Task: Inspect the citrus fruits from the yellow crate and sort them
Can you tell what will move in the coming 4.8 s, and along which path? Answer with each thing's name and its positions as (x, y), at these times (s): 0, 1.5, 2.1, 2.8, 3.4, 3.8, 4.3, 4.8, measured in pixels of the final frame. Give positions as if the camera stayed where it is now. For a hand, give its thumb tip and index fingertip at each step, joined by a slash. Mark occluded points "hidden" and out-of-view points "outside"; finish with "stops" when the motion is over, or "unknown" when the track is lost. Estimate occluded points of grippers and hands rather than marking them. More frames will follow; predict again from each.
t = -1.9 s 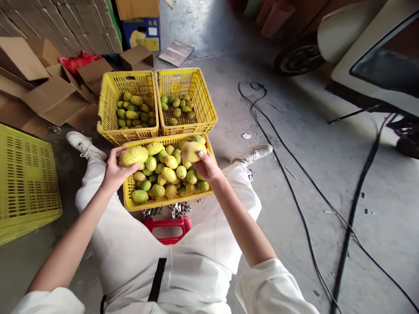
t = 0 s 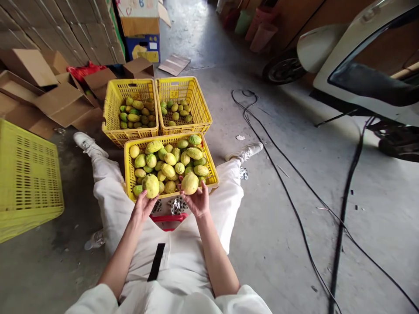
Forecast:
large oblong yellow citron: (152, 186) (151, 188) (154, 187) (154, 186) (160, 169) (163, 168) (161, 169) (162, 172)
left hand: (147, 189)/(147, 181) (146, 186)/(148, 182) (149, 186)/(152, 182) (150, 186)/(154, 181) (154, 170)/(160, 162) (156, 168)/(163, 157) (153, 170)/(164, 165) (153, 171)/(159, 166)

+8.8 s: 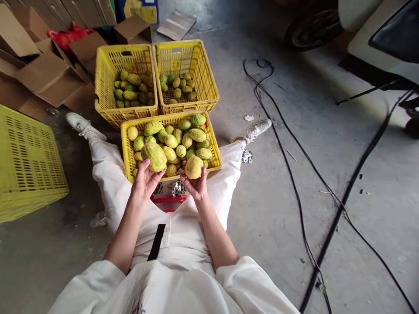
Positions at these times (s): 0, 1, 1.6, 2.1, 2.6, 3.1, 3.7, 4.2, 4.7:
large oblong yellow citron: (154, 157) (153, 161) (154, 164) (150, 173) (150, 169) (151, 164) (157, 172) (152, 169) (153, 169)
smaller round yellow citron: (194, 167) (190, 167) (188, 168) (183, 173) (188, 169) stops
left hand: (149, 156)/(148, 150) (148, 158)/(148, 155) (153, 163)/(151, 165) (149, 170)/(150, 173) unknown
right hand: (201, 159)/(190, 161) (194, 164)/(186, 159) (193, 162)/(184, 164) (185, 167)/(185, 168) (194, 163)/(188, 165) (189, 167)/(188, 165) (191, 165)/(184, 165) (186, 171)/(188, 162) (190, 167)/(186, 164)

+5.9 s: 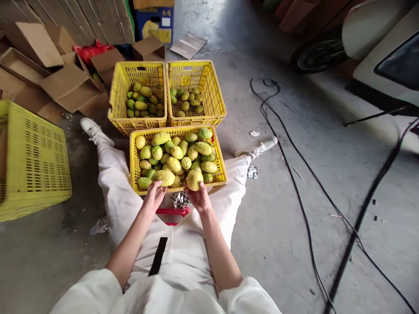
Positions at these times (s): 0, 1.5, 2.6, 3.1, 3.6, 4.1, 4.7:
left hand: (161, 179)/(156, 180) (166, 180)/(161, 180) (165, 181)/(159, 179) (160, 176)/(161, 176) (165, 180)/(166, 180) (170, 181)/(164, 174) (165, 180)/(156, 167)
right hand: (198, 180)/(192, 177) (196, 184)/(192, 175) (202, 180)/(197, 175) (203, 173)/(192, 172) (201, 175)/(193, 171) (197, 175)/(189, 170) (197, 174)/(191, 172)

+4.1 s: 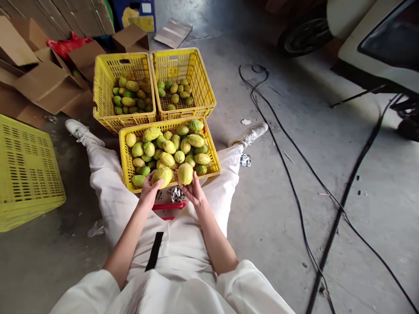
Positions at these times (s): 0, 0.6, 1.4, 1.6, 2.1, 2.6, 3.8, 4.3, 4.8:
large oblong yellow citron: (162, 177) (156, 175) (158, 177) (158, 176) (156, 177) (157, 176) (154, 177) (151, 176) (145, 175)
smaller round yellow citron: (185, 174) (187, 170) (183, 177) (181, 179) (179, 179) (177, 178) (174, 179) (179, 177) (179, 177)
left hand: (163, 177)/(158, 171) (158, 177)/(148, 165) (156, 177)/(155, 171) (156, 177)/(155, 172) (153, 177)/(154, 170) (156, 178)/(152, 169) (154, 176)/(151, 173) (150, 175)/(151, 173) (145, 174)/(144, 172)
right hand: (191, 169)/(183, 165) (191, 168)/(184, 167) (186, 170)/(178, 169) (184, 171)/(177, 170) (183, 172)/(175, 171) (178, 176)/(177, 169) (177, 174)/(170, 178) (179, 179)/(179, 168) (180, 179)/(180, 174)

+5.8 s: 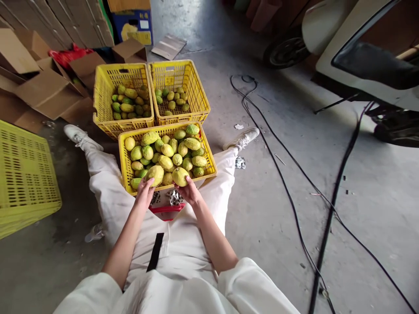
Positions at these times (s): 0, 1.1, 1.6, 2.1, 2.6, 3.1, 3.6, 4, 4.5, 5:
left hand: (154, 177)/(150, 173) (151, 177)/(150, 177) (153, 178)/(150, 178) (153, 177)/(149, 176) (151, 177)/(148, 177) (148, 177)/(146, 175) (143, 174)/(145, 173) (148, 175)/(148, 172) (152, 177)/(150, 175) (156, 179)/(152, 178)

